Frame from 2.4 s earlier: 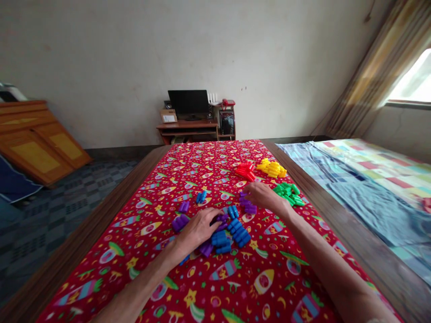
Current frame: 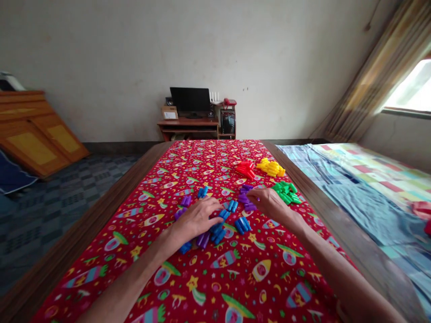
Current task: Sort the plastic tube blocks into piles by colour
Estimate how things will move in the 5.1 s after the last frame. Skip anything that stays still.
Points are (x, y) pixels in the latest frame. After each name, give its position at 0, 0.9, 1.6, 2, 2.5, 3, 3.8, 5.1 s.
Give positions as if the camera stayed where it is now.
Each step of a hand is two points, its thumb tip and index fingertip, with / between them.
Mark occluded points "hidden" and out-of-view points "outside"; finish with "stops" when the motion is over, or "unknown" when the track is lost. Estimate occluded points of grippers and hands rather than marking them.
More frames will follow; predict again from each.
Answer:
blue tube block: (242, 225) hidden (240, 224) (285, 217) (289, 225) stops
blue tube block: (216, 231) (216, 231) (216, 231) (216, 231) (216, 231) (221, 222) (274, 219) (278, 215)
left hand: (220, 221)/(224, 213) (186, 204)/(191, 195) (201, 197)/(203, 189) (190, 191)/(195, 189) (191, 192)/(195, 191) (191, 193)/(196, 193) stops
right hand: (250, 199)/(248, 205) (222, 216)/(221, 219) (245, 236)/(237, 218) (286, 226)/(283, 213) (244, 227)/(241, 223) (224, 224)/(216, 221) (268, 211)/(263, 211) (244, 217)/(235, 214)

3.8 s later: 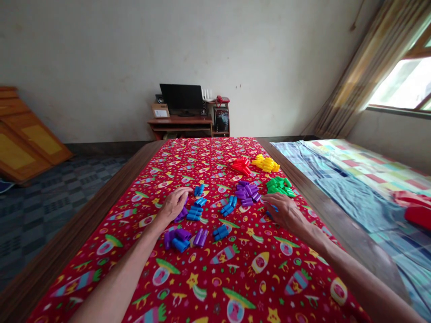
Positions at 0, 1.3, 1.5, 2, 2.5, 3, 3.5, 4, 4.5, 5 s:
blue tube block: (232, 201) (232, 201) (228, 205) (273, 208) hidden hidden hidden hidden hidden hidden
blue tube block: (201, 202) (201, 202) (201, 202) (201, 202) (201, 202) (212, 201) (272, 210) hidden hidden hidden
blue tube block: (195, 214) (195, 214) (195, 214) (195, 214) (195, 214) (195, 214) (195, 214) (220, 208) (251, 217) (264, 228)
left hand: (187, 192)/(193, 192) (188, 193)/(193, 194) (188, 193)/(193, 194) (188, 193)/(193, 194) (187, 193)/(193, 194) (188, 195)/(193, 191) (198, 211)/(197, 206) (222, 216)/(223, 197) (226, 215)/(227, 207) (202, 199)/(204, 187)
right hand: (265, 205)/(260, 205) (242, 212)/(232, 210) (234, 210)/(225, 209) (272, 211)/(269, 206) (231, 206)/(230, 211) (210, 206)/(207, 203) (275, 223)/(266, 213) (267, 221)/(257, 211) (256, 222)/(245, 220) (262, 225)/(255, 224)

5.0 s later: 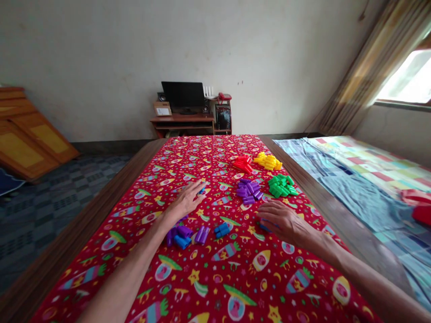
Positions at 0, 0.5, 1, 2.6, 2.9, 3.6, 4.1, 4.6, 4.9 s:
blue tube block: (222, 231) (222, 230) (223, 230) (286, 237) (283, 229) hidden hidden hidden hidden
blue tube block: (201, 190) (242, 225) (276, 213) hidden hidden hidden hidden hidden hidden
purple tube block: (186, 202) (186, 202) (186, 202) (186, 202) (186, 203) (199, 204) (216, 202) (255, 186) hidden
purple tube block: (181, 213) (181, 213) (181, 213) (181, 213) (181, 213) (191, 214) (212, 218) (212, 201) (242, 190)
left hand: (203, 196)/(206, 185) (244, 219)/(239, 199) (217, 228)/(223, 214) (181, 203)/(184, 193) (180, 207)/(182, 198) (202, 209)/(205, 201) (224, 210)/(223, 202) (216, 204)/(214, 195) (239, 186)/(238, 177)
right hand: (262, 223)/(256, 222) (239, 233)/(232, 212) (272, 217)/(265, 208) (291, 243)/(300, 249) (286, 233)/(293, 240) (260, 206)/(257, 209) (224, 206)/(223, 207) (255, 187)/(255, 189) (258, 195)/(253, 187)

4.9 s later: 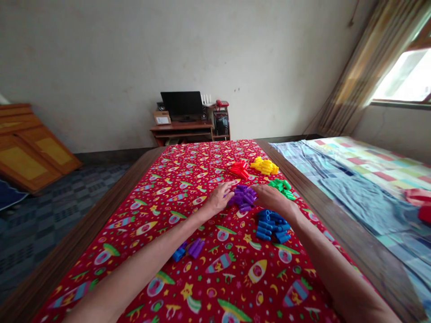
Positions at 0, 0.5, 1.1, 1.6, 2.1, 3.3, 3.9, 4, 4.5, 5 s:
pile of blue tube blocks: (272, 226) (272, 226) (272, 226) (273, 225) (262, 221) stops
purple tube block: (196, 249) (196, 249) (196, 249) (196, 249) hidden (215, 220) (238, 187) hidden hidden hidden
purple tube block: (164, 247) (164, 247) (164, 247) (164, 247) (164, 247) (194, 215) (199, 214) (199, 210) (230, 184) hidden
blue tube block: (178, 254) (178, 254) (178, 254) (178, 254) (178, 254) (200, 225) (196, 231) stops
left hand: (234, 193)/(234, 184) (244, 208)/(245, 184) (242, 204)/(238, 181) (275, 253)/(275, 213) (263, 242)/(264, 206) (202, 216)/(205, 206) (197, 213)/(197, 205) (197, 209)/(198, 201) (230, 180)/(232, 178) (213, 204)/(216, 200)
right hand: (254, 201)/(249, 193) (248, 202)/(246, 196) (265, 205)/(258, 194) (281, 237)/(269, 210) (270, 233)/(261, 207) (222, 225)/(207, 209) (240, 191)/(237, 190) (241, 193)/(238, 192) (248, 178)/(249, 185) (242, 188)/(244, 196)

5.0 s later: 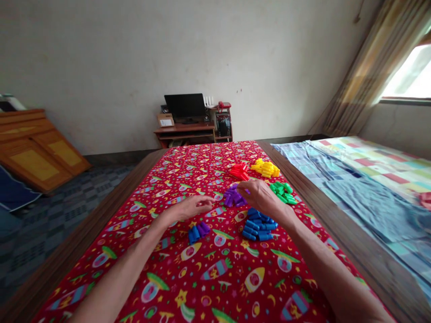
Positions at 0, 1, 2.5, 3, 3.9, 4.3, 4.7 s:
purple tube block: (203, 229) (248, 187) hidden hidden hidden hidden hidden
blue tube block: (194, 235) (196, 234) (243, 217) stops
left hand: (211, 207)/(215, 203) (194, 241)/(199, 228) (217, 215)/(224, 216) (173, 211)/(179, 208) (173, 213)/(180, 212) stops
right hand: (240, 191)/(242, 200) (248, 186)/(252, 191) (210, 239)/(212, 244) (182, 266)/(179, 236) (186, 238)/(188, 222) stops

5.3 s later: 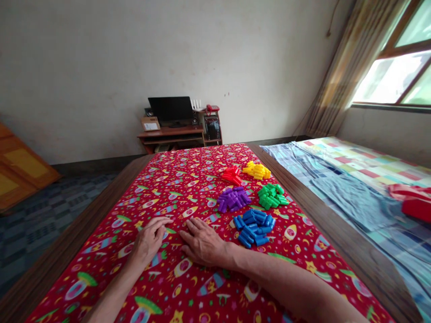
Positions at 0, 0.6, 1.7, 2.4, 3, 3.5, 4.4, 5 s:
pile of red tube blocks: (232, 176) (232, 176) (232, 176) (232, 176) (223, 180) (202, 187) (204, 198) (173, 226)
pile of yellow tube blocks: (257, 170) (257, 170) (257, 170) (257, 170) (239, 175) (228, 187) (207, 202) (207, 214)
pile of green tube blocks: (272, 196) (272, 196) (272, 196) (239, 207) (239, 209) (238, 209) (230, 223) (224, 233)
pile of purple tube blocks: (233, 199) (233, 199) (233, 199) (213, 212) (213, 224) (213, 224) (213, 224) (210, 253)
pile of blue tube blocks: (253, 228) (253, 228) (253, 228) (251, 239) (255, 244) (255, 244) (255, 244) (258, 249)
left hand: (164, 225)/(172, 223) (164, 225)/(172, 224) (164, 226)/(171, 223) (164, 226)/(171, 224) (161, 228)/(169, 226) (163, 227)/(170, 225) (203, 185)/(207, 187) (197, 279)/(206, 242)
right hand: (180, 250)/(182, 237) (180, 251)/(183, 239) (279, 168)/(273, 176) (271, 156)/(263, 157) (236, 164)/(232, 169) (213, 172)/(207, 179) (212, 185)/(209, 190) (261, 260)/(249, 218)

